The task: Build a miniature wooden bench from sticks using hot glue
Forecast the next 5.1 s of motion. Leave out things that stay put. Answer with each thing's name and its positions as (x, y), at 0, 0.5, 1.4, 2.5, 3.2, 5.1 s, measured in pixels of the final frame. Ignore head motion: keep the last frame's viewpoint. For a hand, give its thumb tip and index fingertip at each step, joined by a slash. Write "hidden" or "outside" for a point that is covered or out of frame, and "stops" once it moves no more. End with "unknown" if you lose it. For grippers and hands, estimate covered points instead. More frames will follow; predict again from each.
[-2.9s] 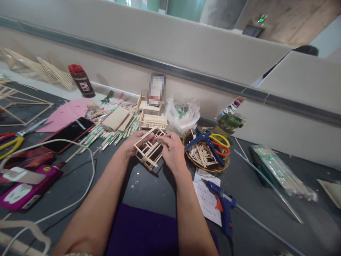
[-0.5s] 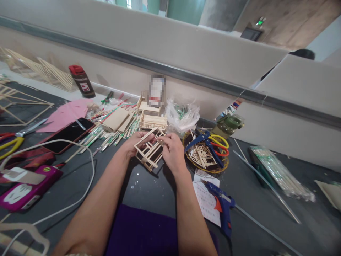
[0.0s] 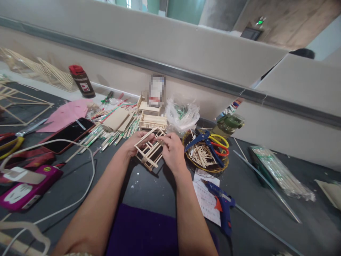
miniature wooden stick bench: (151, 149) (152, 149) (151, 148) (151, 148) (151, 149) (157, 165)
left hand: (157, 136)/(155, 141) (157, 136)/(155, 141) (157, 135)/(155, 141) (156, 135)/(155, 141) (149, 130)/(151, 133) unknown
right hand: (167, 144)/(155, 139) (167, 144)/(155, 139) (167, 144)/(156, 140) (170, 142)/(161, 135) (173, 140)/(166, 132) (179, 179)/(177, 168)

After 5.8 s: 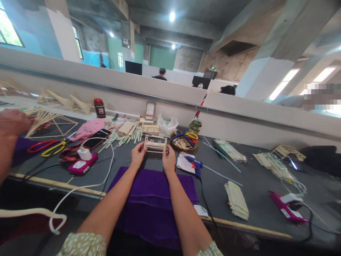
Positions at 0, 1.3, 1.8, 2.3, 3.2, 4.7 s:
right hand: (165, 152)/(167, 145) (158, 156)/(155, 151) (161, 153)/(158, 153) (154, 155)/(151, 160) (153, 155)/(151, 160) (167, 153)/(165, 152)

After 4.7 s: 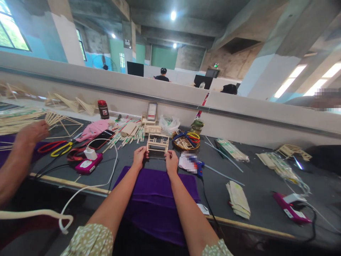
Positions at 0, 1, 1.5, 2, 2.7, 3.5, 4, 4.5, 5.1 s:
right hand: (169, 153)/(167, 152) (156, 151)/(156, 155) (148, 148)/(150, 150) (149, 146)/(151, 148) (147, 145)/(147, 147) (168, 149)/(164, 156) (182, 150)/(180, 152) unknown

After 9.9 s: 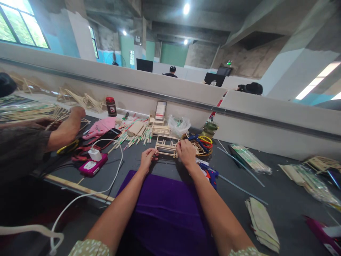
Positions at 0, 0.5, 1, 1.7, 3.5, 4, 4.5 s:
miniature wooden stick bench: (167, 147) (167, 147) (167, 147) (167, 148) (166, 165) (169, 171) (170, 169)
left hand: (157, 150)/(158, 152) (157, 150)/(158, 152) (157, 149)/(158, 152) (156, 148)/(158, 152) (151, 157)/(158, 150) (152, 161)/(160, 155) (155, 159)/(159, 155)
right hand: (179, 144)/(179, 146) (178, 144)/(177, 147) (189, 136)/(186, 143) (179, 135)/(177, 133) (182, 164)/(179, 156) (187, 175)/(184, 164) (189, 171)/(185, 161)

